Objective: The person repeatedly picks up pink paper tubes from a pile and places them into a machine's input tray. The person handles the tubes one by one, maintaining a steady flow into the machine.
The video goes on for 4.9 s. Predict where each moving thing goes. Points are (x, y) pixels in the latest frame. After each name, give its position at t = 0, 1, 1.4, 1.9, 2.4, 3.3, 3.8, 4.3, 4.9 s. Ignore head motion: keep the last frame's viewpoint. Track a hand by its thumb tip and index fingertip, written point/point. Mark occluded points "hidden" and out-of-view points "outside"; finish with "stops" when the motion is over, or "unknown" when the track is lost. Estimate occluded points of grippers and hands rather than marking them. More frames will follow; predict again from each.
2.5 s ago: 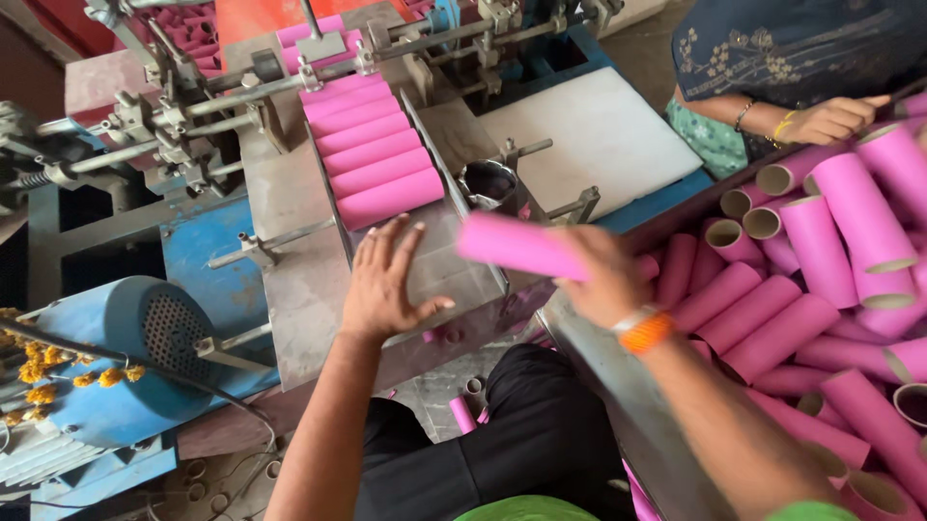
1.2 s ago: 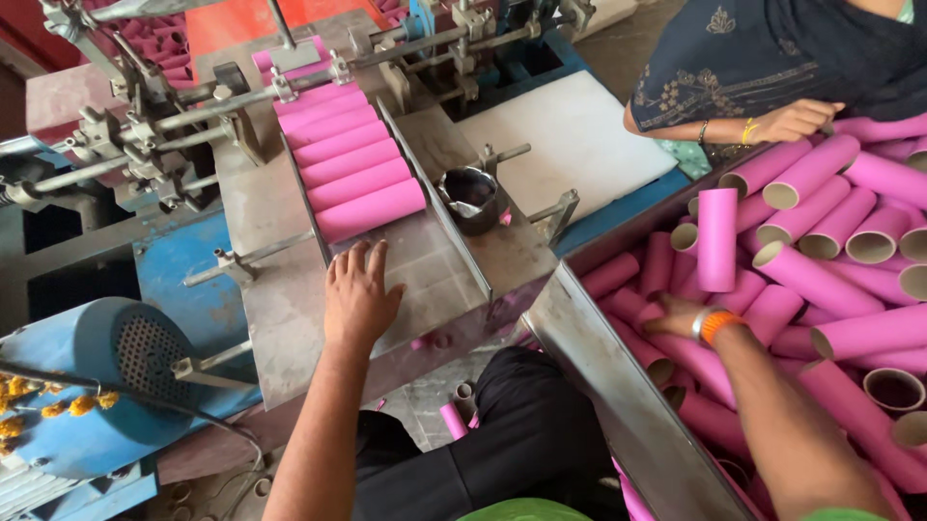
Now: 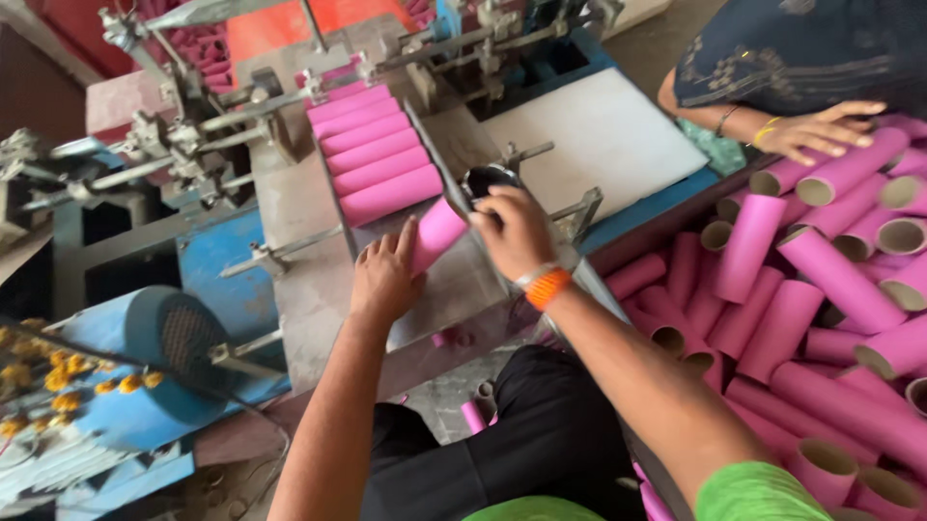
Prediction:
pink paper tube: (433, 237) (411, 166) (411, 166) (411, 166) (411, 166) (411, 166) (411, 166) (411, 166) hidden
pair of pink paper tubes: hidden (743, 293) (706, 233) (436, 236) (400, 179) stops
pair of pink paper tubes: hidden hidden hidden hidden (678, 274) (649, 272) (675, 221) (436, 243) (406, 196)
left hand: (419, 275)/(406, 218) (407, 349)/(381, 308) (405, 343)/(373, 296) (431, 289)/(399, 214) (423, 336)/(387, 283) (422, 355)/(397, 309) (441, 329)/(392, 266) (436, 294)/(408, 224) (413, 288)/(383, 245)
right hand: (477, 217)/(484, 212) (687, 317)/(685, 317) (778, 235)/(755, 227) (480, 212)/(465, 201) (722, 268)/(751, 237) (674, 248)/(690, 217) (744, 187)/(747, 168) (509, 218)/(513, 209) (667, 339)/(684, 303)

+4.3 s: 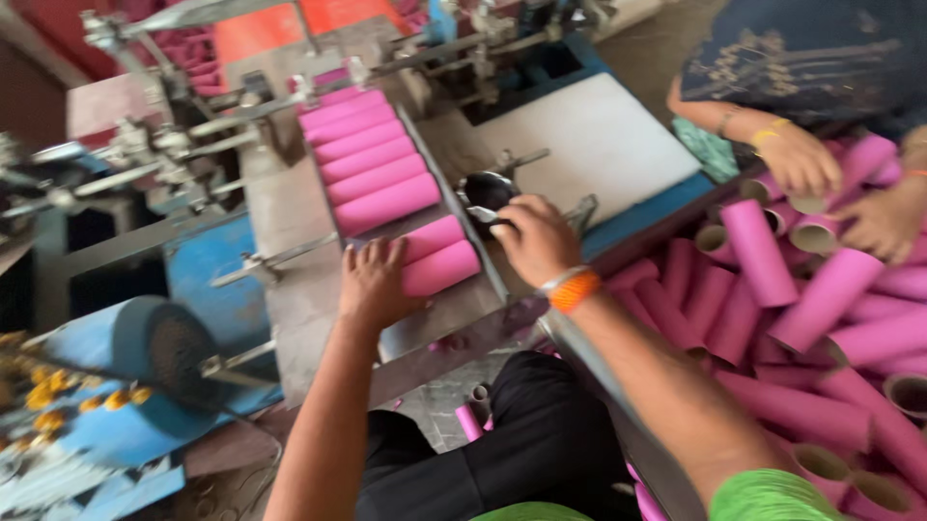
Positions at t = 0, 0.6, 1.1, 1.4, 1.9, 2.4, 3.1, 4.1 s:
pair of pink paper tubes: (430, 256) (399, 212) stops
pair of pink paper tubes: hidden (668, 322) (676, 324) (643, 234) (426, 263) (388, 223) stops
pair of pink paper tubes: hidden hidden hidden hidden hidden hidden (677, 290) (729, 239)
left hand: (430, 306)/(400, 235) (406, 301)/(375, 258) (412, 301)/(383, 258) (424, 304)/(387, 252) (420, 316)/(396, 244) (398, 336)/(363, 289) (383, 344)/(351, 305) (388, 346)/(352, 305)
right hand: (503, 229)/(508, 220) (661, 347)/(678, 310) (713, 328)/(692, 312) (727, 242)/(715, 218) (487, 252)/(476, 245) (727, 294)/(741, 268) (685, 270)/(687, 264) (741, 235)/(746, 232)

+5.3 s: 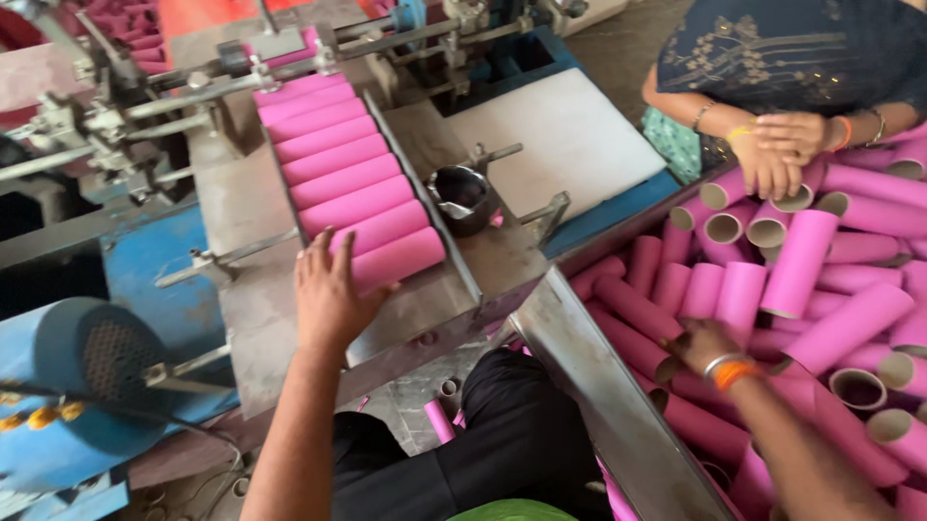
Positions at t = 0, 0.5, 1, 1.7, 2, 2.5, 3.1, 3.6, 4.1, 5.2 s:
pair of pink paper tubes: (382, 246) (377, 229) (364, 180) (364, 180) (364, 180) (364, 180) (364, 180) (364, 180) (364, 180) hidden
pair of pink paper tubes: (632, 327) (624, 326) (694, 243) (439, 239) (415, 262) (403, 251) (407, 232) (381, 183) stops
pair of pink paper tubes: hidden hidden hidden hidden hidden hidden (799, 273) (799, 273) (839, 249) (415, 260)
left hand: (394, 285)/(347, 229) (379, 278)/(339, 238) (385, 285)/(347, 242) (433, 314)/(377, 213) (419, 308)/(388, 233) (415, 298)/(381, 236) (410, 290)/(379, 237) (409, 288)/(378, 238) (408, 288)/(376, 238) (417, 306)/(388, 232)
right hand: (668, 332)/(681, 313) (660, 366)/(653, 325) (774, 248)/(741, 221) (481, 209)/(467, 191) (472, 242)/(461, 240) (692, 306)/(707, 278) (707, 339)/(745, 317) (718, 309)/(770, 289) (826, 268)/(833, 263) (634, 281)/(640, 261)

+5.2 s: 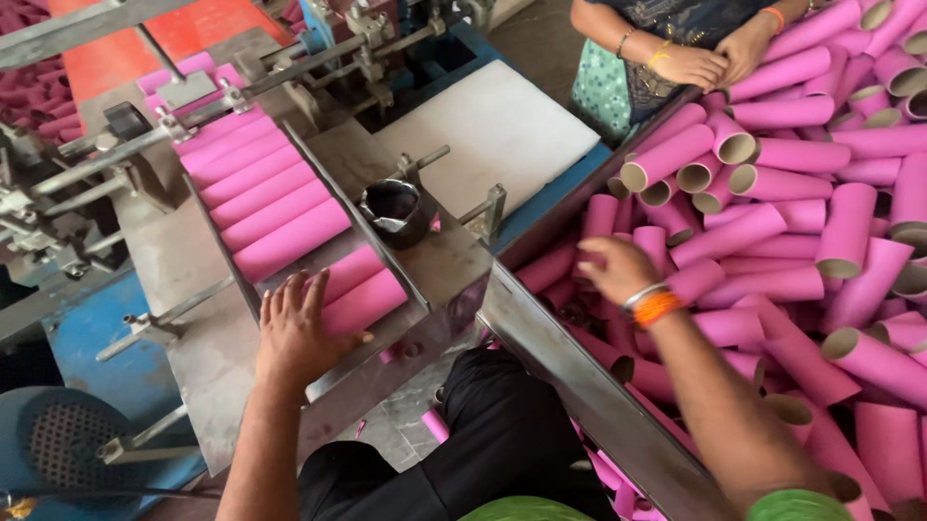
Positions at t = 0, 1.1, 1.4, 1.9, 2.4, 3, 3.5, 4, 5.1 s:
pair of pink paper tubes: (352, 292) (301, 248) (301, 248) (301, 248) (301, 248) (301, 248) (301, 248) (301, 248) hidden
pair of pink paper tubes: hidden (693, 326) (471, 238) (352, 299) (337, 295) (295, 264) stops
pair of pink paper tubes: hidden hidden hidden (631, 269) (631, 269) (616, 286) (497, 252) (361, 307) (330, 303)
left hand: (368, 336)/(323, 268) (329, 331)/(288, 286) (343, 330)/(285, 269) (367, 347)/(320, 273) (356, 339)/(302, 276) (322, 347)/(277, 292) (337, 345)/(291, 282) (380, 362)/(335, 278) (351, 348)/(301, 290)
right hand: (581, 264)/(583, 243) (718, 286)/(735, 253) (520, 202)/(523, 164) (465, 236)/(466, 234) (582, 309)/(603, 258) (602, 244)/(604, 241) (543, 207)/(539, 186) (384, 266)/(387, 257) (572, 242)/(582, 221)

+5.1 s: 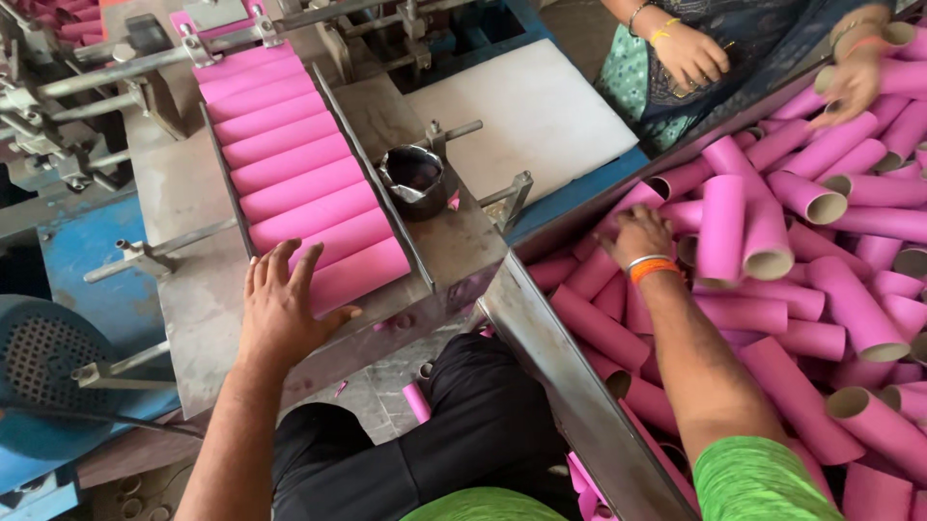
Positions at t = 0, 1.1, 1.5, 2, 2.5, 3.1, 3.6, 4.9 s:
pair of pink paper tubes: (345, 260) (323, 188) (323, 188) (323, 188) (323, 188) (323, 188) (323, 188) hidden
pair of pink paper tubes: (608, 246) (470, 255) (396, 260) (390, 273) (358, 256) (347, 249) (316, 191) (316, 191)
pair of pink paper tubes: hidden hidden hidden hidden hidden (601, 342) (595, 333) (377, 259)
left hand: (358, 310)/(318, 241) (368, 294)/(323, 231) (391, 347)/(344, 232) (382, 327)/(356, 238) (370, 317)/(341, 239) (365, 306)/(333, 240) (362, 304)/(333, 239) (382, 325)/(343, 232)

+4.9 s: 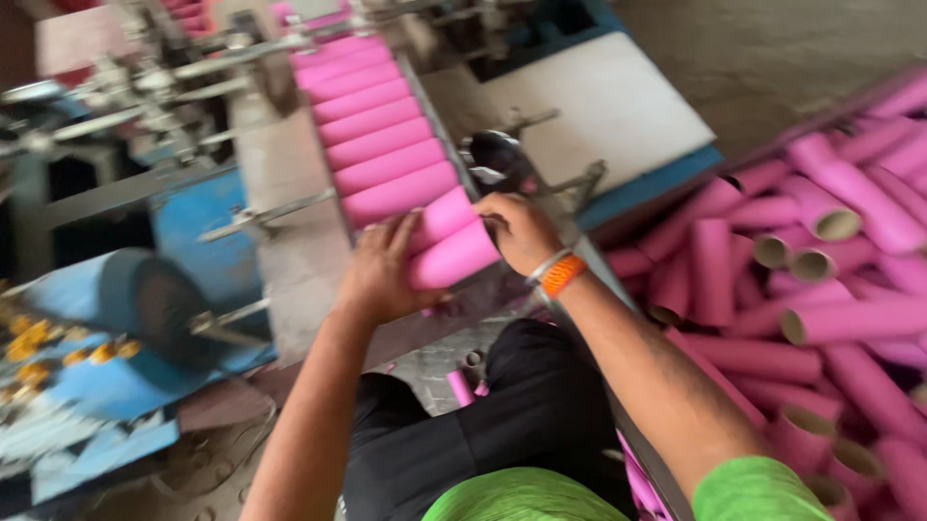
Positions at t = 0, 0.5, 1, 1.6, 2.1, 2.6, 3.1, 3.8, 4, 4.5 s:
pair of pink paper tubes: (446, 240) (433, 235) (437, 235) (404, 197) stops
pair of pink paper tubes: hidden (702, 255) (698, 255) (740, 236) (530, 230) (524, 223) (456, 244) (426, 233) (419, 241) (415, 209)
left hand: (448, 302)/(417, 213) (439, 286)/(409, 216) (439, 282)/(413, 215) (431, 264)/(393, 210) outside/(677, 472) outside/(731, 478) (454, 306)/(430, 210) (416, 267)/(387, 210) (408, 270)/(379, 220) (407, 260)/(379, 217)
right hand: (500, 224)/(483, 215) (695, 256)/(701, 216) (705, 223)/(724, 183) (784, 208)/(788, 176) (588, 198)/(596, 153) (579, 193)/(582, 156) (484, 216)/(478, 197) (675, 272)/(694, 241) (688, 256)/(711, 232) (714, 272)/(724, 245)

